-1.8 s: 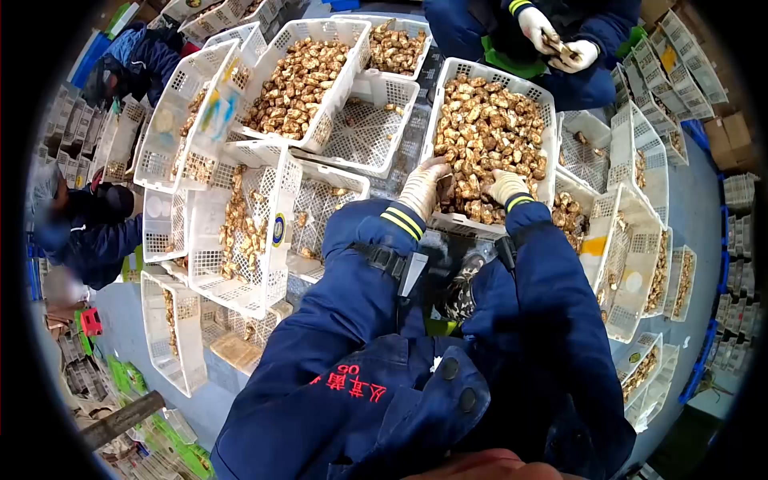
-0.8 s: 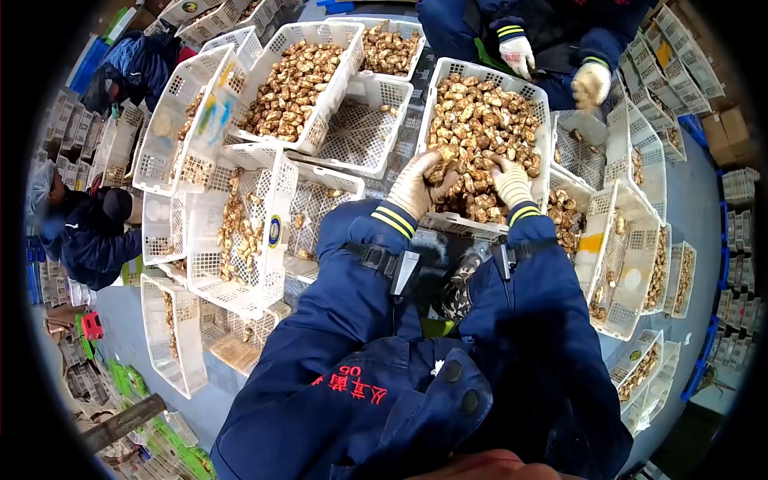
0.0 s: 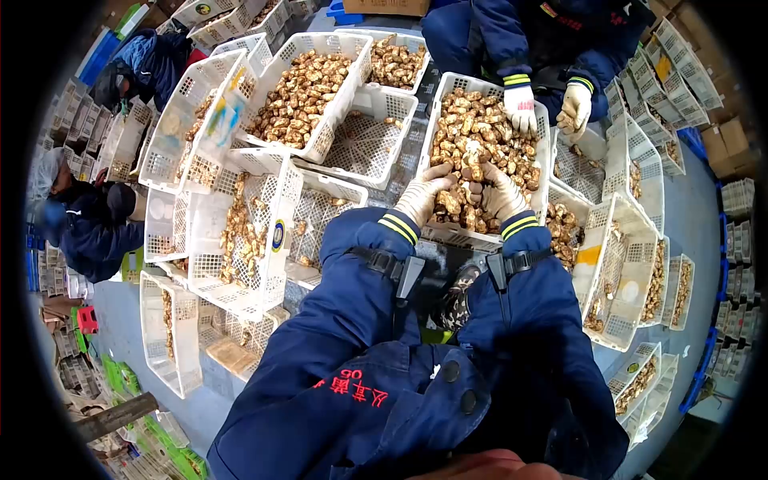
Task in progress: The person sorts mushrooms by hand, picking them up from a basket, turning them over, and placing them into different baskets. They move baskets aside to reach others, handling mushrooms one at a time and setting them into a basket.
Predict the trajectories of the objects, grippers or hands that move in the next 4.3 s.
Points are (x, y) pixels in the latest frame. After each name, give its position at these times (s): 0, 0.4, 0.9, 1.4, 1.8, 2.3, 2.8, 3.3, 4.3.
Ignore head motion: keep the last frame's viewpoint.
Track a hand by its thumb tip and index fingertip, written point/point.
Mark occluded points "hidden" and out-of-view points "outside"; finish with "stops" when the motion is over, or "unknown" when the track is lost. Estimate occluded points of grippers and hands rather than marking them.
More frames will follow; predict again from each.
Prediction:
mushroom with a white stem end: (472, 172) (454, 163) (416, 168) (413, 166) (426, 173) (424, 175) (404, 169) (404, 165) (395, 165)
left hand: (451, 182)/(451, 168) (454, 176)/(454, 167) (433, 169)/(430, 164) (432, 165)/(431, 161) (445, 180)/(443, 174) (444, 181)/(444, 175) (424, 169)/(422, 165) (424, 166)/(422, 161) (413, 162)/(415, 159)
right hand: (488, 163)/(475, 161) (469, 177)/(460, 173) (455, 204)/(461, 182) (465, 187)/(468, 182) (466, 197)/(466, 187) (461, 185)/(466, 178) (441, 179)/(443, 152) (455, 154)/(466, 151) (473, 138)/(468, 144)

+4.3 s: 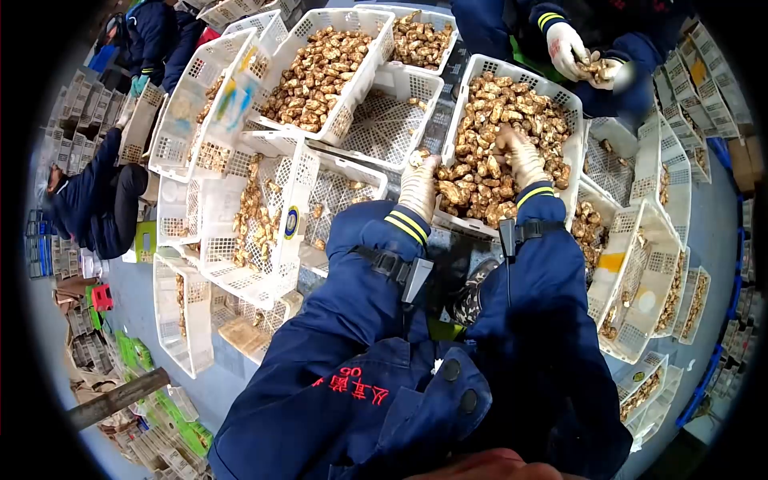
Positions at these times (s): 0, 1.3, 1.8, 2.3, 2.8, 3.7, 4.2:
mushroom with a white stem end: (416, 157) (423, 158) (520, 192) hidden hidden hidden hidden
left hand: (436, 156)/(438, 151) (443, 158)/(441, 152) (543, 204)/(543, 202) (598, 361)/(594, 337) (498, 172)/(498, 162) (504, 171)/(509, 178) (496, 175)/(498, 174)
right hand: (503, 131)/(498, 137) (486, 169)/(483, 163) (572, 216)/(564, 199) (605, 348)/(611, 337) (569, 203)/(570, 192) (540, 177)/(531, 173) (537, 192)/(552, 179)

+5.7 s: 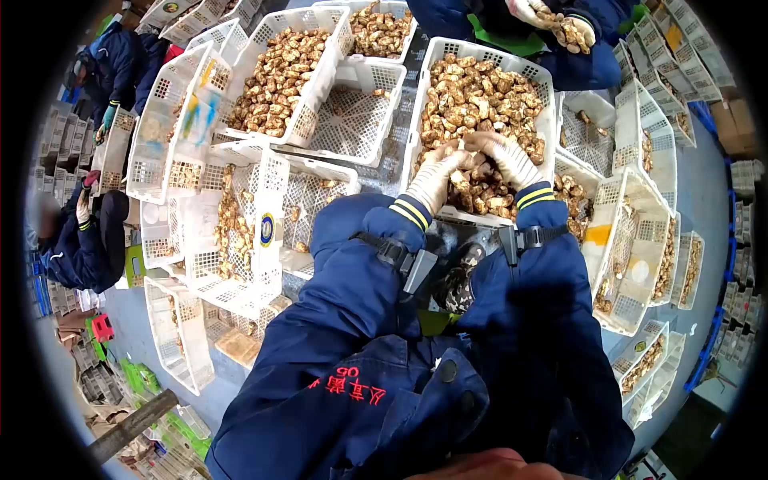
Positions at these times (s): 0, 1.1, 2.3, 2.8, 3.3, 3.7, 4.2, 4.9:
thick brown mushroom: (457, 178) hidden hidden hidden (387, 152) (378, 149) (381, 186) (336, 217)
round-capped brown mushroom: hidden hidden hidden hidden (386, 134) (372, 131) (376, 165) (340, 201)
short tan mushroom: hidden hidden hidden hidden (462, 144) (441, 127) (407, 127) hidden
left hand: (465, 151)/(465, 143) (442, 147)/(438, 142) (452, 153)/(452, 149) (436, 141)/(432, 140) (374, 121)/(385, 128) (355, 126)/(369, 126) (357, 156)/(366, 158) (326, 194)/(344, 188)
right hand: (483, 142)/(470, 138) (489, 166)/(487, 155) (611, 178)/(605, 172) (512, 162)/(512, 150) (463, 150)/(478, 141) (456, 128)/(451, 122) (411, 117)/(402, 112) (461, 191)/(467, 180)

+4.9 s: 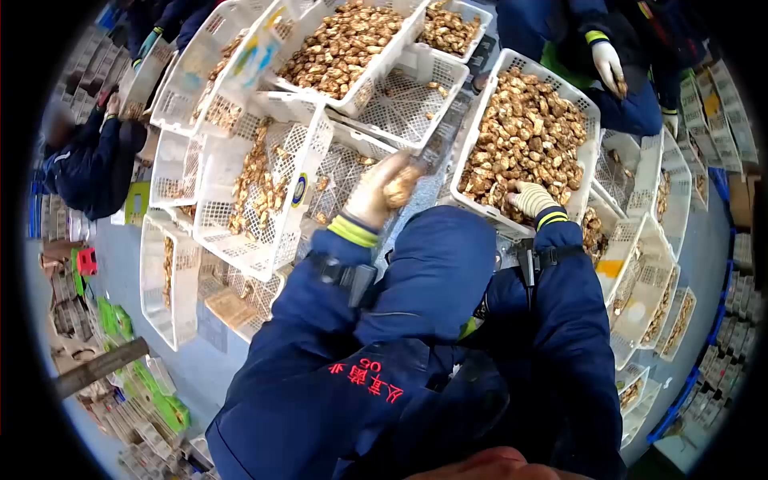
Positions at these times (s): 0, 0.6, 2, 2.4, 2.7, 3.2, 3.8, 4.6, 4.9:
thick brown mushroom: (400, 188) (331, 256) (483, 151) hidden hidden hidden (511, 175) (501, 167) (497, 164)
round-capped brown mushroom: (408, 174) hidden (485, 132) hidden hidden hidden hidden hidden hidden
long pale mushroom: hidden hidden hidden (543, 142) (558, 159) (571, 159) hidden hidden hidden
left hand: (397, 163)/(414, 162) (324, 242)/(330, 245) (474, 115)/(481, 123) (528, 148)/(516, 136) (541, 177)/(526, 157) (546, 175)/(540, 172) (508, 126)/(523, 139) (493, 121)/(511, 131) (486, 118)/(505, 125)
right hand: (507, 197)/(511, 188) (531, 189)/(534, 182) (491, 190)/(498, 174) (573, 153)/(555, 131) (588, 170)/(568, 136) (559, 159)/(535, 151) (631, 170)/(619, 161) (575, 146)/(540, 150) (567, 141)/(537, 150)

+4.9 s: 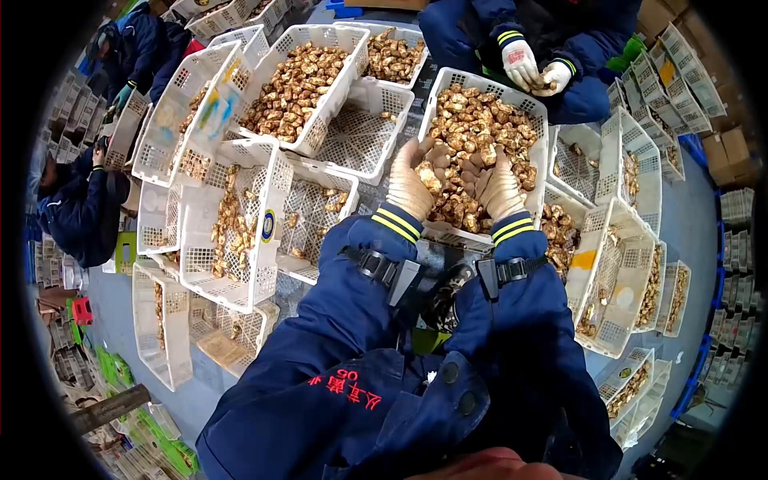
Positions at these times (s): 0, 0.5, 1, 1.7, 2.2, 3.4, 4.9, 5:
thick brown mushroom: (430, 179) (422, 179) (474, 195) (545, 219) (535, 218) (480, 201) hidden hidden
small tan mushroom: (487, 152) (434, 170) (489, 185) (561, 210) (555, 211) (470, 185) (476, 171) (457, 183)
left hand: (410, 138)/(432, 141) (384, 137)/(433, 126) (491, 165)/(489, 145) (460, 155)/(480, 162) (472, 156)/(488, 165) (467, 159)/(491, 168) (449, 153)/(458, 163) (446, 155)/(455, 162)
right hand: (501, 143)/(472, 157) (420, 146)/(406, 148) (470, 184)/(467, 168) (598, 213)/(564, 188) (578, 208)/(550, 192) (560, 174)/(533, 164) (495, 173)/(483, 172) (487, 172)/(482, 168)

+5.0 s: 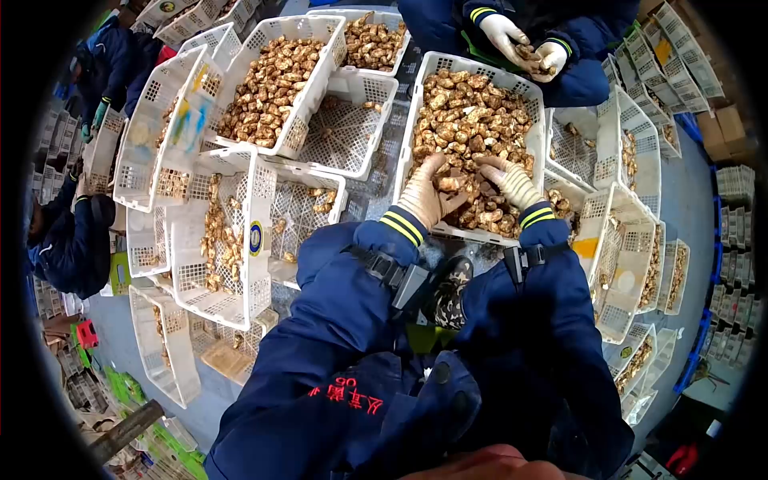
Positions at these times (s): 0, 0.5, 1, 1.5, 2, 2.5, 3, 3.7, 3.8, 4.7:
small tan mushroom: (451, 184) (454, 174) (500, 175) (546, 177) hidden hidden hidden hidden hidden hidden
left hand: (438, 155)/(448, 160) (442, 164)/(447, 159) (444, 163)/(450, 163) (440, 160)/(448, 163) (447, 162)/(452, 162) (452, 167)/(453, 165) (450, 166)/(452, 169) (451, 168)/(455, 169) (450, 172)/(455, 168) (462, 162)/(472, 165)
right hand: (483, 168)/(477, 163) (475, 168)/(469, 154) (453, 188)/(455, 168) (545, 188)/(554, 177) (560, 229)/(559, 221) (503, 176)/(500, 171) (475, 186)/(471, 170) (467, 142)/(468, 127) (458, 140)/(458, 118) (435, 143)/(440, 135)

